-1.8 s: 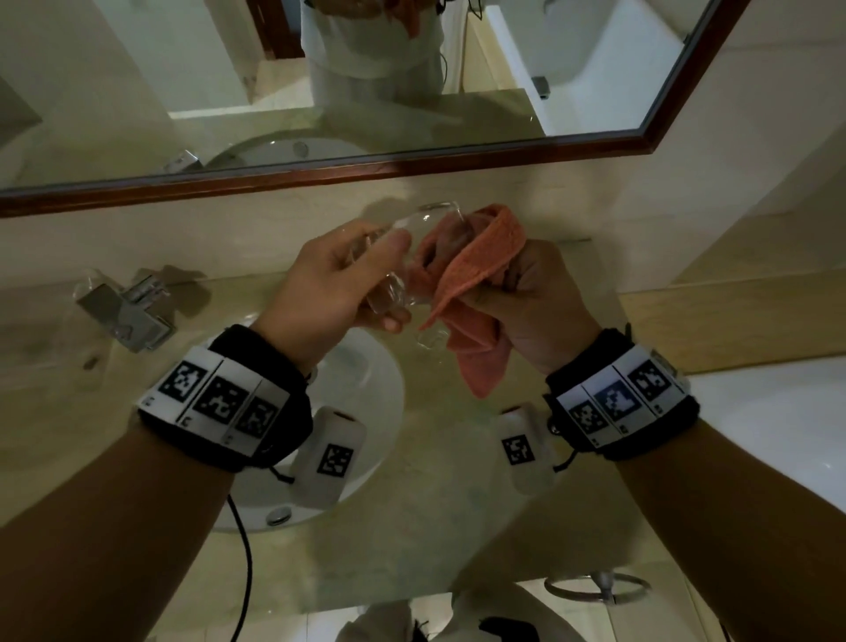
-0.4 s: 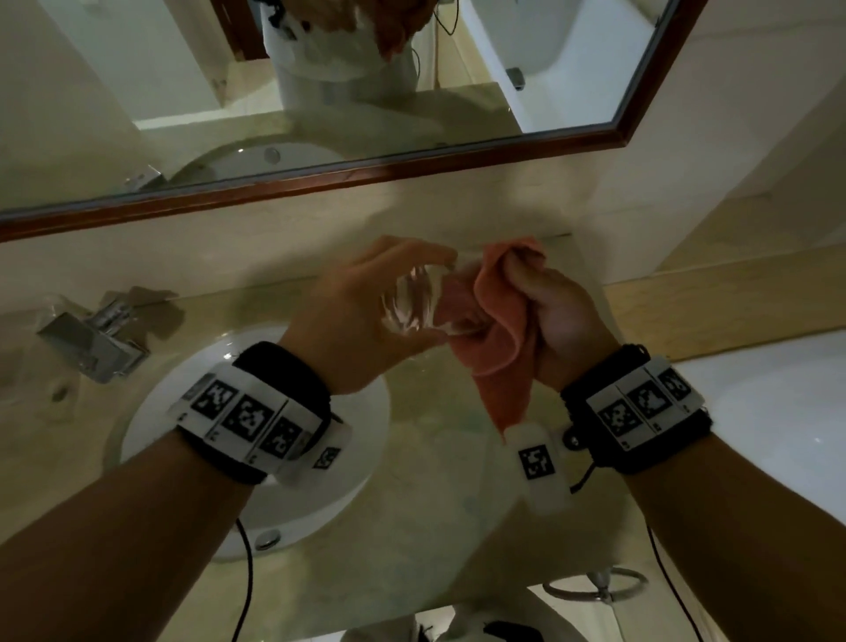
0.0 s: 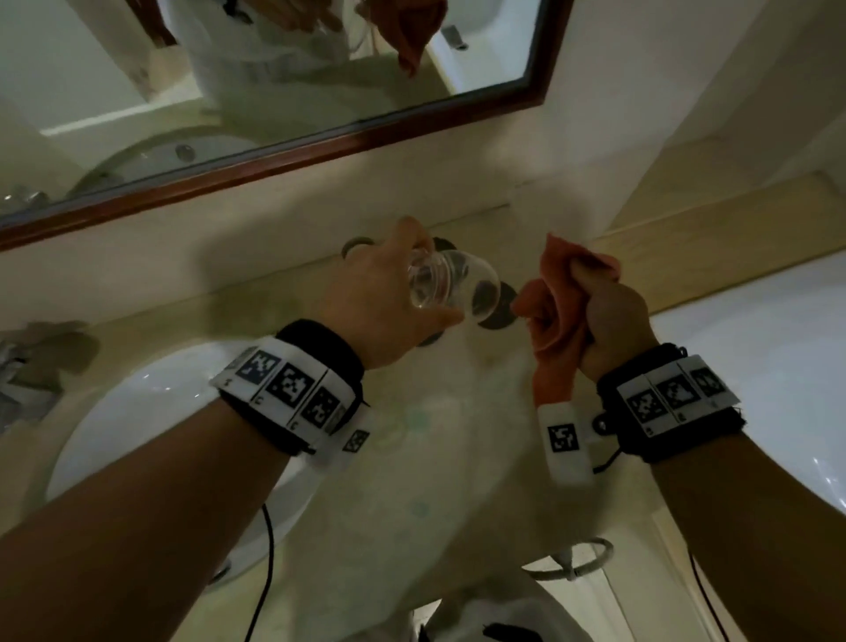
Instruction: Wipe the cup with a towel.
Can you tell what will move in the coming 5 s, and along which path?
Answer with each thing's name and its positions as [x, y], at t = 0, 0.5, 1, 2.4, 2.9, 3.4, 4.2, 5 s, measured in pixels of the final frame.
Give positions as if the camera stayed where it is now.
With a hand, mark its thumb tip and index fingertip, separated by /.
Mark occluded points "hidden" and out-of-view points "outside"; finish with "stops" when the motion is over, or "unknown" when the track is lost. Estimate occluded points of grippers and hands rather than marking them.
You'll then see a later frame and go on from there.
orange towel: [558, 315] [622, 307] [613, 323] [465, 377] [425, 376] [243, 349] [96, 317] outside
clear glass cup: [452, 283] [513, 278] [506, 295] [486, 290] [486, 290] [486, 290] [486, 290] hidden
clear glass cup: [352, 345] [352, 345] [352, 345] [352, 345] [335, 342] [228, 331] [88, 324] outside
left hand: [466, 317]/[432, 253] [521, 288]/[506, 246] [500, 296]/[500, 271] [364, 387]/[343, 322] [358, 359]/[315, 318] [266, 348]/[237, 302] outside/[69, 278] outside
right hand: [569, 255]/[536, 279] [638, 263]/[600, 289] [636, 276]/[597, 295] [462, 327]/[438, 336] [410, 336]/[393, 340] [204, 313]/[202, 321] [67, 236]/outside outside

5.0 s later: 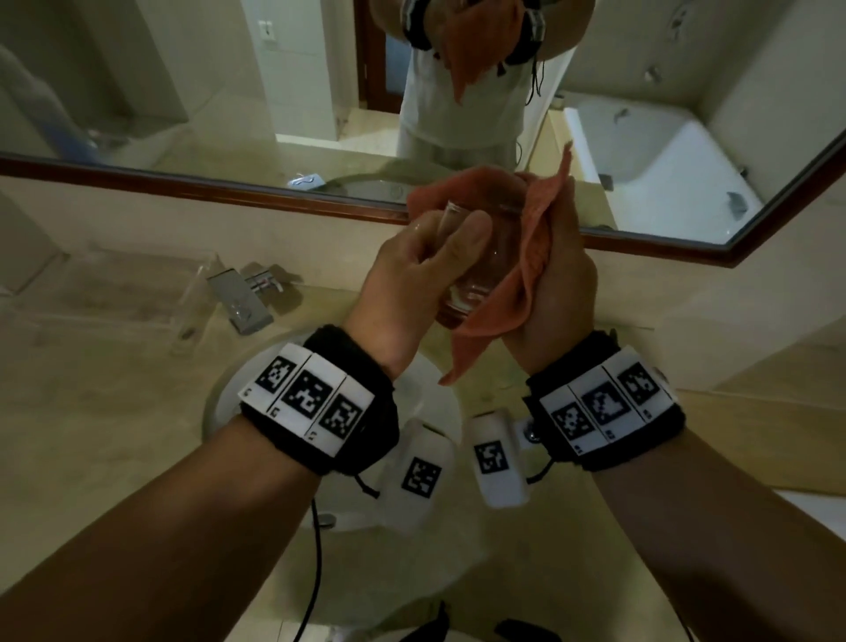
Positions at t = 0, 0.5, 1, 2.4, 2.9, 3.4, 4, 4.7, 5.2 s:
orange towel: [516, 258] [492, 250] [472, 259] [587, 259] [571, 258] [567, 260] [556, 232] [563, 294] [551, 275]
clear glass cup: [473, 262] [449, 252] [427, 258] [541, 258] [518, 256] [529, 245] [507, 254] [493, 266] [481, 258]
left hand: [483, 222]/[477, 242] [494, 228]/[470, 222] [418, 192]/[435, 239] [528, 187]/[545, 215] [557, 204]/[549, 226] [483, 185]/[538, 229] [547, 217]/[546, 231] [548, 252]/[504, 246] [467, 194]/[489, 246]
right hand: [554, 181]/[479, 200] [550, 184]/[484, 201] [496, 156]/[452, 177] [624, 196]/[572, 201] [600, 170]/[553, 186] [559, 230]/[565, 185] [615, 143]/[526, 199] [530, 255]/[506, 262] [521, 229]/[509, 213]

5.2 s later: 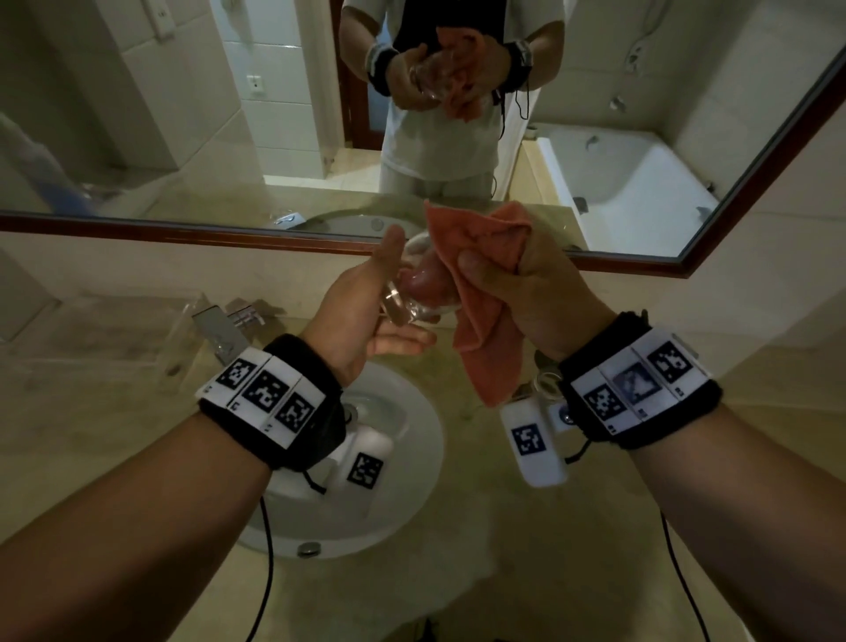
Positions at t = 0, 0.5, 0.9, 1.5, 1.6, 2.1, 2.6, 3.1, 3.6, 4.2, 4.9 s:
orange towel: [484, 294] [499, 309] [496, 309] [505, 302] [509, 309] [511, 302] [507, 313] [518, 316] [523, 316] [533, 318] [532, 310]
clear glass cup: [423, 282] [427, 286] [434, 279] [442, 270] [441, 276] [450, 276] [446, 284] [456, 277] [468, 281] [474, 282] [474, 272]
left hand: [404, 228]/[436, 271] [467, 331]/[428, 254] [445, 268]/[430, 262] [452, 271]/[442, 263] [472, 314]/[447, 252] [454, 271]/[456, 269] [423, 239]/[457, 291] [480, 287]/[455, 256] [487, 325]/[465, 250] [494, 324]/[482, 255] [495, 302]/[474, 247]
right hand: [454, 255]/[442, 242] [467, 267]/[449, 260] [466, 271]/[445, 267] [466, 281]/[453, 264] [477, 274]/[464, 263] [471, 285]/[454, 266] [463, 299]/[446, 278] [484, 287]/[476, 270] [508, 271]/[497, 259] [506, 268]/[504, 264] [505, 277]/[495, 264]

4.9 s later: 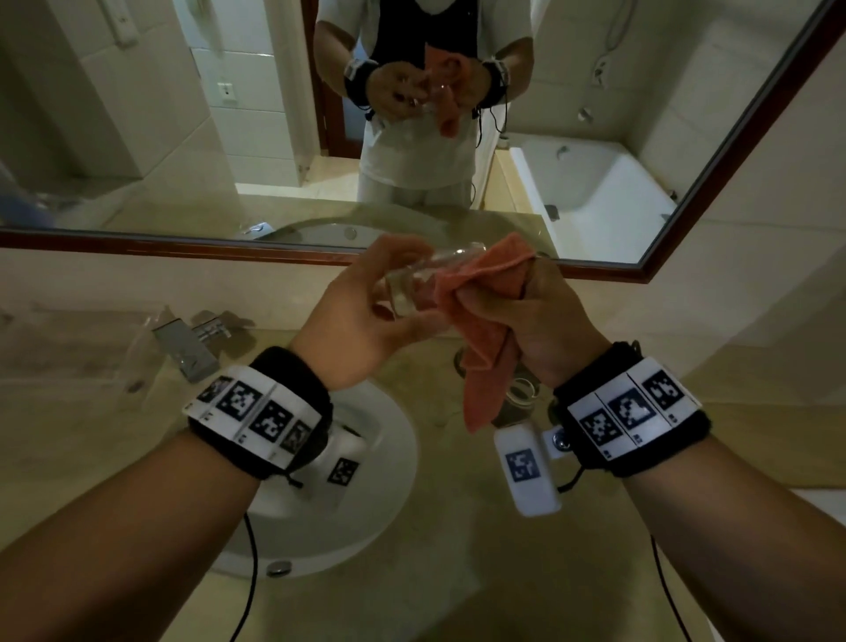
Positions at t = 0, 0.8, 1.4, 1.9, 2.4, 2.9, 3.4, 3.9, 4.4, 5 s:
orange towel: [486, 320] [483, 315] [482, 323] [482, 340] [500, 333] [543, 342] [645, 376] [659, 376] [657, 385] [656, 375]
clear glass cup: [430, 283] [434, 291] [430, 291] [430, 307] [446, 293] [466, 306] [497, 325] [552, 338] [539, 358] [531, 353]
left hand: [451, 312]/[431, 259] [412, 252]/[440, 282] [442, 284]/[430, 270] [462, 345]/[448, 277] [470, 308]/[445, 276] [492, 332]/[465, 276] [515, 339]/[496, 302] [562, 350]/[561, 318] [541, 365]/[544, 342] [578, 339]/[565, 319]
right hand: [459, 288]/[450, 276] [449, 306]/[440, 281] [460, 291]/[448, 275] [479, 291]/[461, 285] [477, 297]/[472, 290] [557, 292]/[538, 297] [671, 328]/[641, 343] [681, 341]/[656, 349] [672, 365]/[665, 358] [658, 351]/[659, 348]

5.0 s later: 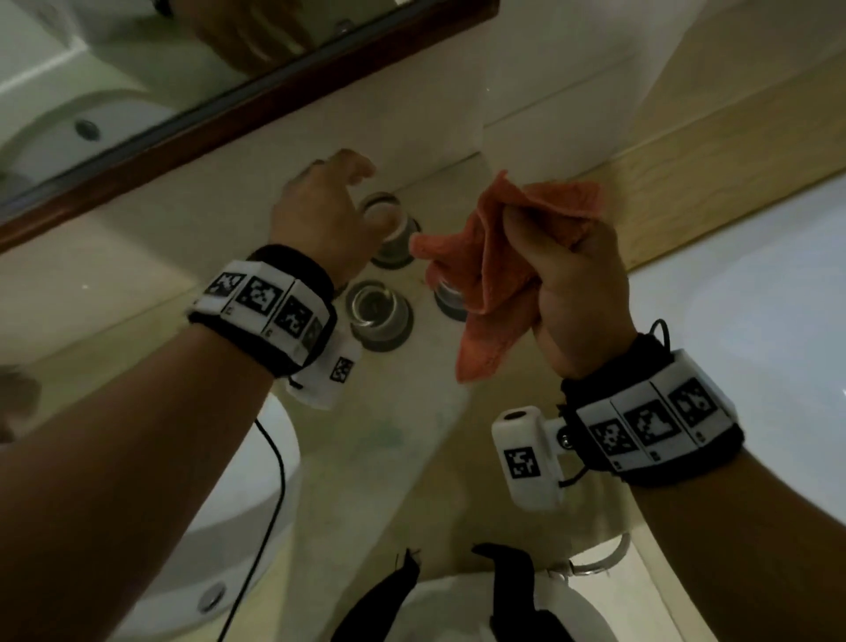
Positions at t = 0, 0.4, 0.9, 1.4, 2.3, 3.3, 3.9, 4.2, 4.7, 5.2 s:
orange towel: [496, 271] [291, 421] outside outside outside outside outside outside outside outside
left hand: [401, 205]/[375, 172] [246, 314]/[299, 368] outside unknown
right hand: [498, 208]/[481, 220] [191, 499]/[196, 423] outside unknown

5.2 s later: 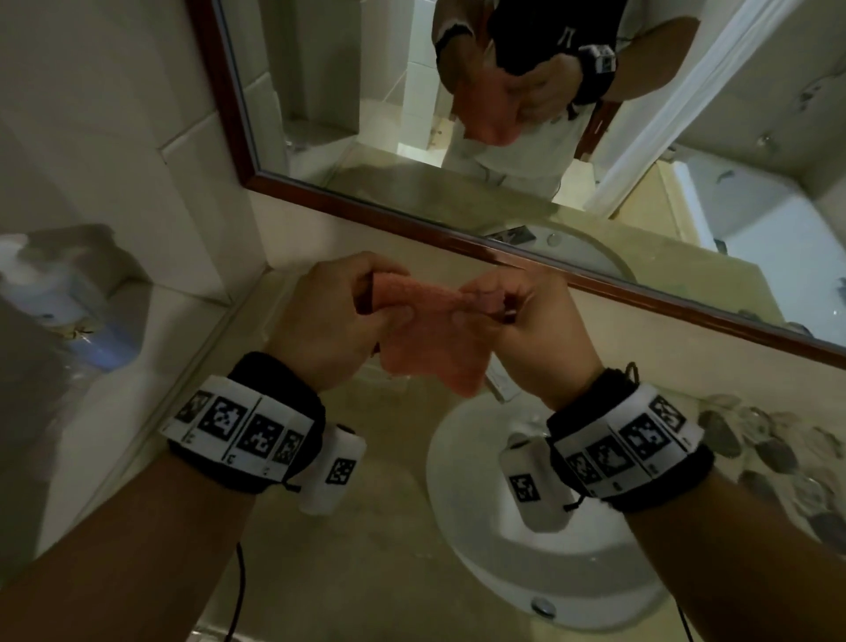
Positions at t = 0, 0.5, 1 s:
orange towel: [430, 334] [391, 300] [377, 329]
left hand: [409, 310]/[411, 275] [381, 275]/[379, 260] [373, 306]/[366, 290]
right hand: [460, 315]/[453, 306] [410, 279]/[432, 267] [390, 318]/[410, 289]

